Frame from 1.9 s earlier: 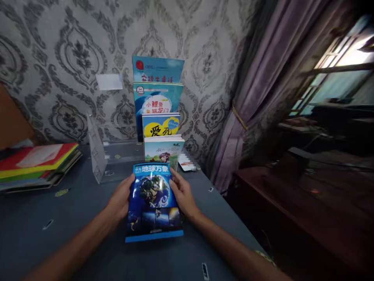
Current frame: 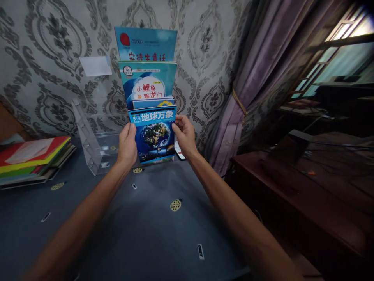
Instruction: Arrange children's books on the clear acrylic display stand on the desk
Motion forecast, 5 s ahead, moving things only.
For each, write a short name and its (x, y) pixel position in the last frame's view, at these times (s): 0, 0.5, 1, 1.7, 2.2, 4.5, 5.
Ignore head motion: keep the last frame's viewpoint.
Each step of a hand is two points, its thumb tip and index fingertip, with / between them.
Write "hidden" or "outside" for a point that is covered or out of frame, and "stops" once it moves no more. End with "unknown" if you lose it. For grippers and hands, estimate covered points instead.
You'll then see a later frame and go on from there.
blue book with Earth cover: (155, 136) (156, 132) (156, 133) (157, 140) (158, 143) stops
left hand: (136, 120)/(140, 122) (136, 122)/(141, 125) (136, 126)/(141, 129) (140, 132)/(138, 137) (140, 137)/(136, 138) (136, 143)/(135, 142) (136, 146)/(138, 144)

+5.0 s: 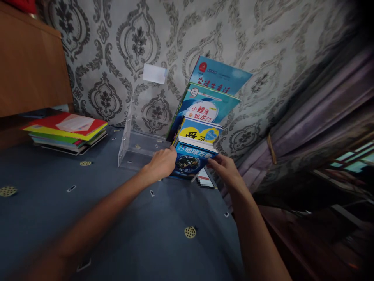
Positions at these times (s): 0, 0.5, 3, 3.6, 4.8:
left hand: (171, 156)/(171, 154) (167, 155)/(169, 154) (165, 152)/(168, 150) (154, 156)/(161, 149) (106, 157)/(111, 153)

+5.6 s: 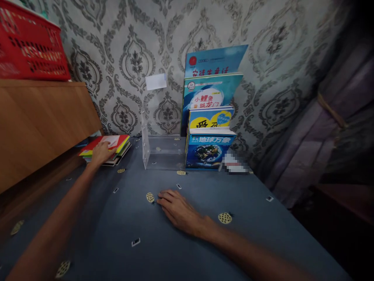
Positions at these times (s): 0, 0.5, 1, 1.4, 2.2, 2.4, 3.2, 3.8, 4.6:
thin red picture puzzle book: (106, 143) (108, 140) (106, 145) (104, 150) (101, 172) (105, 182) (164, 211) (169, 209) (171, 209)
right hand: (162, 208)/(155, 206) (163, 207)/(156, 206) (163, 207)/(156, 204) (162, 206)/(154, 204) (161, 207)/(154, 204) (161, 207)/(154, 205) (180, 183)/(174, 178) (166, 202)/(160, 197) (186, 198)/(182, 186)

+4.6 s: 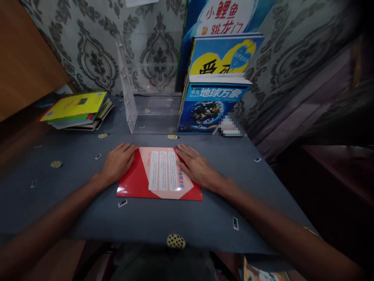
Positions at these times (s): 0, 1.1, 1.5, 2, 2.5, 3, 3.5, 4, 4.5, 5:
thin red picture puzzle book: (160, 173) (189, 173) (187, 174) (187, 178) (192, 179) (195, 179) (207, 193) (208, 191) stops
left hand: (134, 153)/(138, 149) (162, 146)/(163, 147) (163, 147)/(164, 148) (166, 148)/(165, 149) (200, 204)/(204, 185) (191, 201)/(204, 198) (202, 157)/(195, 160) (178, 163)/(171, 168) (181, 171)/(182, 163) (182, 171)/(184, 165)
right hand: (177, 162)/(173, 150) (151, 210)/(141, 199) (191, 169)/(182, 156) (207, 181)/(201, 162) (213, 190)/(205, 171) (244, 177)/(216, 175) (290, 172)/(245, 163) unknown

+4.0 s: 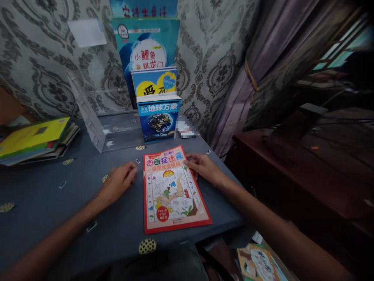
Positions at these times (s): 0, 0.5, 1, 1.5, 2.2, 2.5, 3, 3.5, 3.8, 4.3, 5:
thin red picture puzzle book: (165, 187) (171, 186) (171, 187) (171, 187) (169, 189) (170, 189) (167, 189) (142, 195) (141, 191) (142, 184) (154, 193)
left hand: (141, 170)/(137, 176) (146, 177)/(149, 170) (147, 177)/(150, 171) (155, 170)/(155, 166) (154, 170)/(155, 166) (153, 170)/(154, 166) (150, 170)/(150, 166) (144, 172)/(146, 169) (157, 198)/(154, 182) (158, 203)/(160, 182) (165, 186)/(168, 179)

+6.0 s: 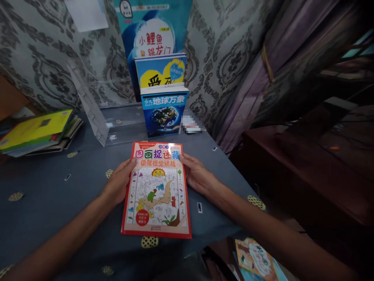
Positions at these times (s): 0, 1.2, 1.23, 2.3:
thin red picture puzzle book: (157, 186) (142, 162) (141, 162) (138, 155)
left hand: (140, 157)/(144, 159) (120, 154)/(129, 138) (120, 154)/(129, 138) (116, 151)/(127, 137)
right hand: (176, 155)/(170, 155) (153, 160)/(150, 146) (153, 161)/(150, 146) unknown

